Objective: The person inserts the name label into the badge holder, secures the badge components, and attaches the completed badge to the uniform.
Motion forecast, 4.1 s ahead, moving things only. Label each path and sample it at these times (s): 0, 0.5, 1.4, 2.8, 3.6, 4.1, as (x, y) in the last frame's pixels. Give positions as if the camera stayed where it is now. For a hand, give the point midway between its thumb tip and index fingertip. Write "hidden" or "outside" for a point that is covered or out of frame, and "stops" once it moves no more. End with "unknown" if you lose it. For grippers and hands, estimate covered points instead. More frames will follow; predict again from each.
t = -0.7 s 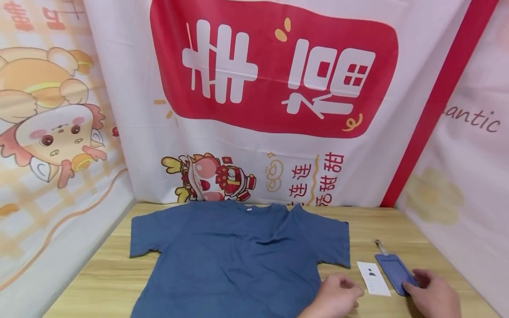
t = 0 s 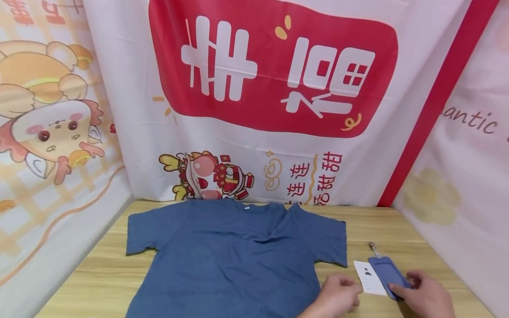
blue badge holder frame with clear window: (390, 276) (384, 281) (343, 269) (262, 255) (256, 259) (247, 270)
metal badge clip with clear strap: (374, 249) (372, 253) (331, 243) (263, 228) (256, 229) (250, 236)
right hand: (396, 282) (392, 281) (348, 272) (270, 260) (263, 262) (254, 273)

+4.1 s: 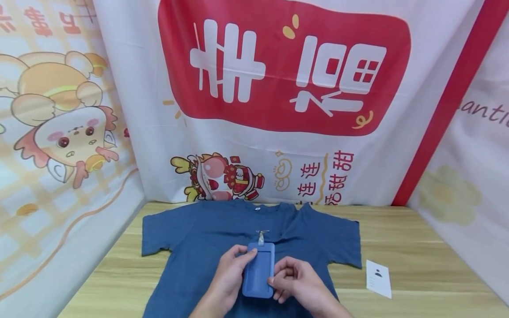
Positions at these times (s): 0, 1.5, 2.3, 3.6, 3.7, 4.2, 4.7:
blue badge holder frame with clear window: (259, 270) (262, 284) (259, 286) (257, 293) (259, 293) stops
metal badge clip with clear strap: (261, 237) (264, 249) (262, 252) stops
right hand: (265, 273) (271, 253) (261, 254) (256, 261) stops

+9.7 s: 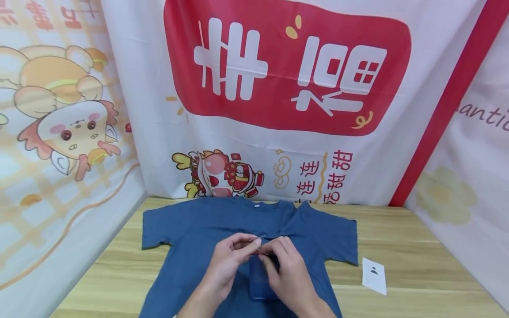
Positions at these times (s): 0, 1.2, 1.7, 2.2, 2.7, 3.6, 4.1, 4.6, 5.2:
blue badge holder frame with clear window: (259, 278) (252, 278) (253, 270) (254, 272) (257, 273) (273, 261) (274, 261) (274, 262) (275, 256)
metal badge clip with clear strap: (261, 243) (258, 240) (255, 242) (255, 242) (253, 242) hidden hidden hidden (275, 280)
left hand: (256, 237) (253, 235) (251, 233) (249, 233) (249, 236) (257, 256) (256, 263) (260, 255) (264, 253)
right hand: (256, 253) (258, 262) (258, 255) (255, 258) (258, 253) (276, 236) (276, 236) (277, 236) (281, 234)

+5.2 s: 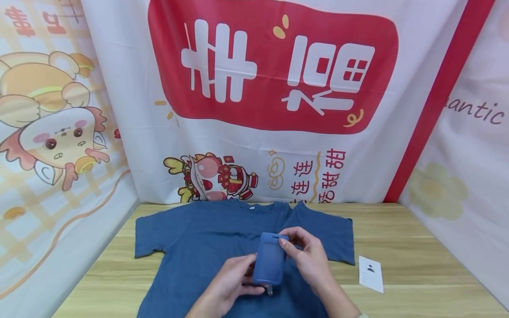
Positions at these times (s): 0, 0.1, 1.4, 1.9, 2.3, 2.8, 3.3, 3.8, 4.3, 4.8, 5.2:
blue badge holder frame with clear window: (270, 259) (270, 255) (262, 252) (262, 251) (263, 251) (261, 251) (259, 251) (259, 251) (262, 254) stops
blue badge holder back plate: hidden hidden (262, 252) (262, 250) (266, 250) (275, 249) (307, 236) (304, 256) stops
left hand: (259, 256) (260, 255) (251, 247) (249, 244) (245, 241) (244, 242) (243, 242) (243, 242) (247, 244) (246, 243) (243, 243)
right hand: (275, 235) (276, 234) (273, 239) (269, 243) (273, 243) (285, 241) (313, 232) (311, 252) (315, 257) (330, 252) (368, 256)

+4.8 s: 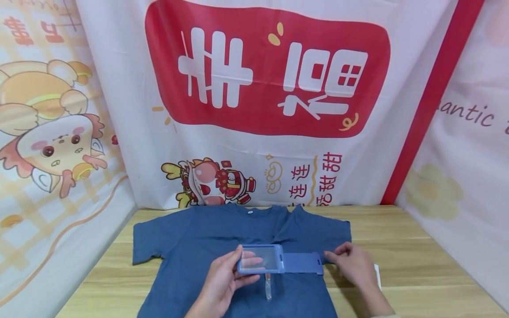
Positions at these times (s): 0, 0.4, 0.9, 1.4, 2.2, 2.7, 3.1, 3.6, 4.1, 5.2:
blue badge holder frame with clear window: (261, 259) (259, 259) (262, 262) (263, 262) (266, 267) (266, 267) (267, 265) (270, 267) stops
white name label card: (377, 276) (377, 276) (369, 278) (364, 271) (320, 252) (309, 258) (289, 264) (283, 264) (278, 266) (272, 266)
left hand: (244, 247) (241, 246) (243, 248) (246, 251) (251, 255) (249, 254) (251, 253) (255, 254) (254, 254) (255, 260)
right hand: (327, 254) (365, 257) (362, 268) (359, 264) (325, 250) (307, 253) (290, 252) (287, 256) (281, 258) (281, 257)

